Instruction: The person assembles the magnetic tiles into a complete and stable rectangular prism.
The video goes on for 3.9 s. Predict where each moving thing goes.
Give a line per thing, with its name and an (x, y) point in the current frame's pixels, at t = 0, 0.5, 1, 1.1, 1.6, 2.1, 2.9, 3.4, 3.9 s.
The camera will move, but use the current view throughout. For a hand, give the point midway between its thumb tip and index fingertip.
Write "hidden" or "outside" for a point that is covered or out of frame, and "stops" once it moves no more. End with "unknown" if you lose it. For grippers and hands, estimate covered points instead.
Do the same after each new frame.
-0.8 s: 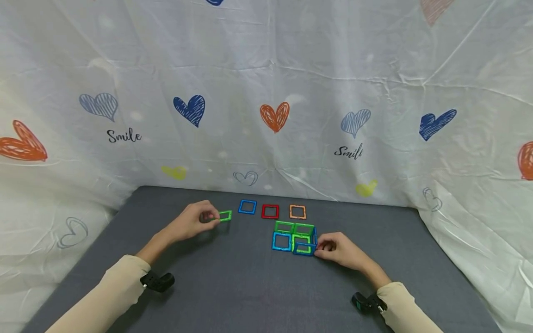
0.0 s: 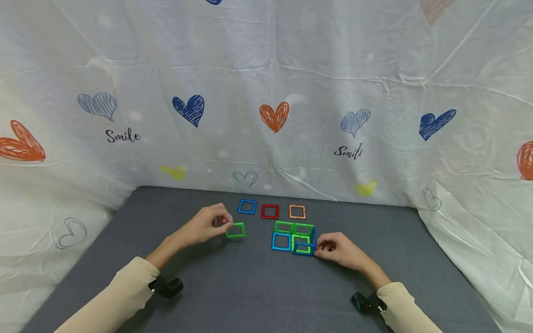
green square magnetic tile: (236, 230) (246, 233) (255, 241) (257, 242) (263, 245) (274, 249) (283, 247) stops
left hand: (229, 227) (240, 230) (250, 237) (252, 238) (259, 240) (271, 244) (280, 243) stops

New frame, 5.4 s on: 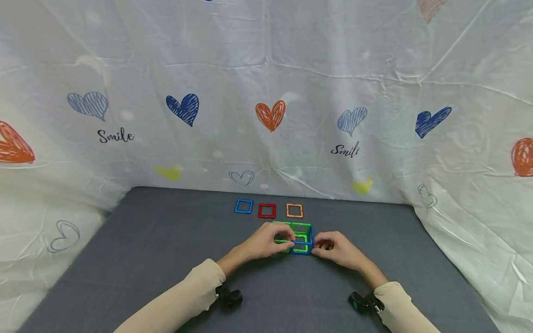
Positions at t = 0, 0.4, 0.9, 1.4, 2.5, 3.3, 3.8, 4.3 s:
left hand: (293, 245) (293, 245) (290, 243) (252, 236) (239, 216) (240, 211) (238, 214) (235, 215)

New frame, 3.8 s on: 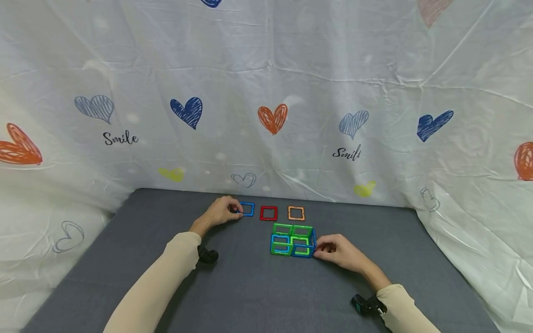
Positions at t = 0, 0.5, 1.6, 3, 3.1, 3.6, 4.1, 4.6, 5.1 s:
blue square magnetic tile with orange back: (246, 209) (242, 211) (235, 213) (248, 233) (249, 232) (252, 235) (256, 236) (261, 236) (265, 235)
left hand: (240, 216) (237, 217) (229, 216) (241, 230) (242, 231) (247, 233) (250, 233) (256, 233) (261, 233)

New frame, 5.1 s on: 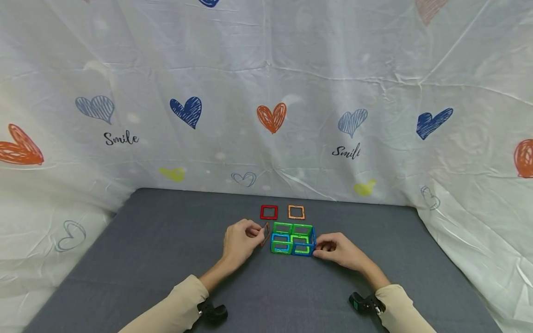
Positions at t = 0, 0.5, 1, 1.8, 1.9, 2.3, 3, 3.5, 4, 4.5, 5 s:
left hand: (261, 232) (265, 233) (267, 233) (272, 233) (272, 233) (272, 233) (269, 243) (268, 247) stops

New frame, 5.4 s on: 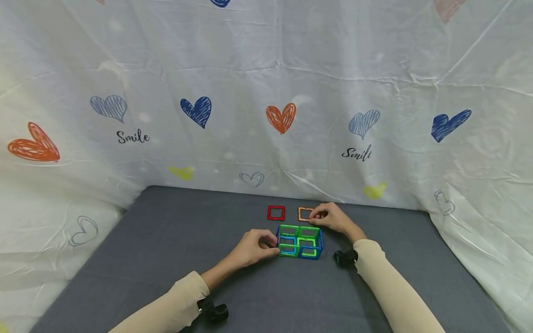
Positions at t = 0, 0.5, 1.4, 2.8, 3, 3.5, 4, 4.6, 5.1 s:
orange square magnetic tile: (306, 215) (317, 214) (325, 222) (312, 237) stops
left hand: (277, 250) (277, 249) (277, 250) (276, 250) (276, 250) (273, 249) (267, 243) (260, 230) (265, 224)
right hand: (308, 221) (319, 222) (328, 232) (315, 248) stops

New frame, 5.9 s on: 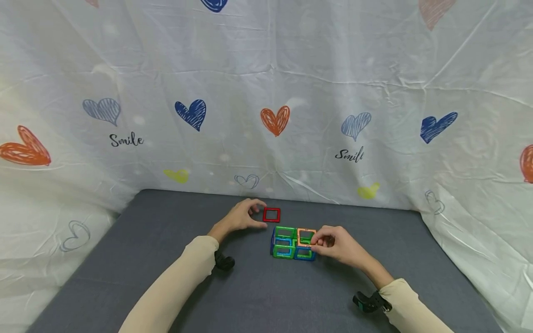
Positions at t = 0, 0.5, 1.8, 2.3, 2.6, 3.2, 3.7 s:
red square magnetic tile: (272, 215) (272, 215) (266, 214) (260, 216) (260, 215) (256, 218) (270, 227)
left hand: (265, 216) (266, 217) (259, 221) (253, 223) (253, 224) (248, 227) (262, 237)

